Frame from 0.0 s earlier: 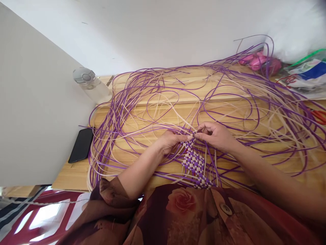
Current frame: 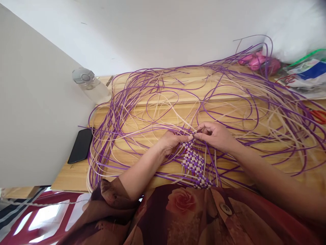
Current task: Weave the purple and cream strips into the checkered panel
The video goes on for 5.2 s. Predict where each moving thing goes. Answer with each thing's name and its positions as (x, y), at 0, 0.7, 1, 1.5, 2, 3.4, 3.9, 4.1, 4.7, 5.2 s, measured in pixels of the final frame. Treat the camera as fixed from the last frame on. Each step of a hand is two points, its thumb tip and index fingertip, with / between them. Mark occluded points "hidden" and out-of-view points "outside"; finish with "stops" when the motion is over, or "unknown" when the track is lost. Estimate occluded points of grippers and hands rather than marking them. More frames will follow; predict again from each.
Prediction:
long purple strip: hidden hidden hidden hidden hidden (186, 129) (189, 127) (190, 127) (192, 125) (192, 130)
left hand: (194, 140)/(192, 134) (191, 139)/(191, 134) (191, 138)/(190, 133) (189, 137)/(186, 134) (187, 132)/(184, 134) (189, 134)/(185, 132) (188, 134)/(185, 133) (188, 134)/(186, 133) (190, 138)/(185, 133) (191, 136)/(189, 134)
right hand: (194, 135)/(197, 133) (194, 135)/(195, 133) (190, 135)/(193, 136) (185, 129)/(190, 134) (185, 136)/(189, 136) (186, 127)/(183, 124) unknown

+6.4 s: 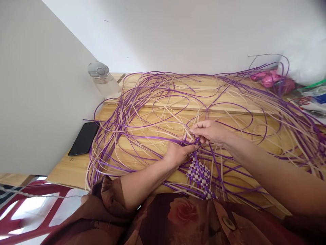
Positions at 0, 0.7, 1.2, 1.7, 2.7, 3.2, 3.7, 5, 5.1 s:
right hand: (189, 131)/(193, 136) (199, 125)/(199, 121) (210, 134)/(197, 120) (197, 132)/(188, 131) unknown

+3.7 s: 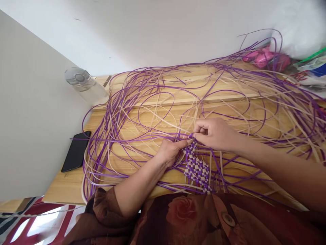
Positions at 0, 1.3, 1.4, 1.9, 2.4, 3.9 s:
long purple strip: hidden hidden hidden (201, 154) (219, 149) (193, 138)
right hand: (195, 134)/(197, 137) (191, 142)/(197, 151) (192, 143)/(198, 152) (193, 157)/(189, 148) (192, 138)/(193, 140) (193, 142)/(195, 141)

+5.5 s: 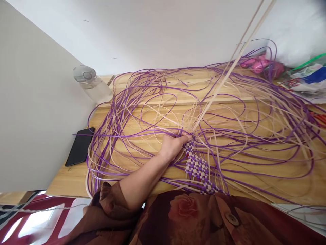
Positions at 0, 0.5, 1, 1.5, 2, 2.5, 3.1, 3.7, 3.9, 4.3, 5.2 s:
long cream strip: hidden hidden hidden hidden (179, 126) (180, 126) (137, 180) (132, 170) (159, 163) (184, 177) (167, 171)
left hand: (193, 137)/(187, 138) (193, 136)/(189, 137) (194, 136)/(190, 135) (194, 136)/(189, 136) (196, 137)/(190, 137) (196, 137)/(191, 137) (196, 137)/(190, 132) (191, 134)/(188, 132) (189, 135)/(189, 134) (192, 134)/(188, 137) (178, 121)/(184, 134)

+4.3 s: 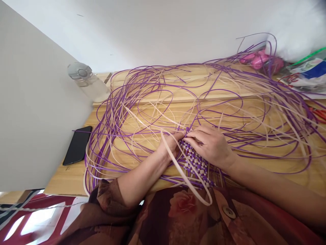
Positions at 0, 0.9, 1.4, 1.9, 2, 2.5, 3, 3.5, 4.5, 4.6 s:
long cream strip: (182, 174) (165, 168) (168, 186) (162, 82) hidden hidden hidden hidden hidden hidden
left hand: (190, 131)/(186, 134) (176, 118)/(182, 131) (192, 130)/(187, 132) (187, 131)/(188, 133) (186, 130)/(186, 133) (192, 132)/(188, 133) stops
right hand: (188, 137)/(187, 137) (187, 148)/(191, 151) (185, 156)/(181, 153) outside/(94, 20) (144, 36)/(138, 70) (191, 143)/(189, 141) (188, 148)/(186, 146) (189, 148)/(191, 152) (193, 129)/(196, 130) (193, 129)/(195, 131)

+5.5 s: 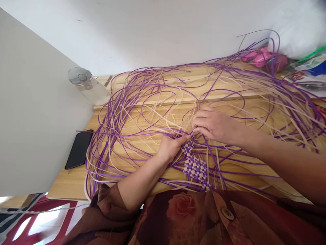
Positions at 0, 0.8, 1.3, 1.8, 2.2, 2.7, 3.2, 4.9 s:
right hand: (195, 129)/(196, 132) (177, 134)/(180, 134) (178, 129)/(181, 133) (169, 133)/(173, 138) (195, 128)/(193, 130) (193, 123)/(191, 126) (183, 131)/(184, 135) unknown

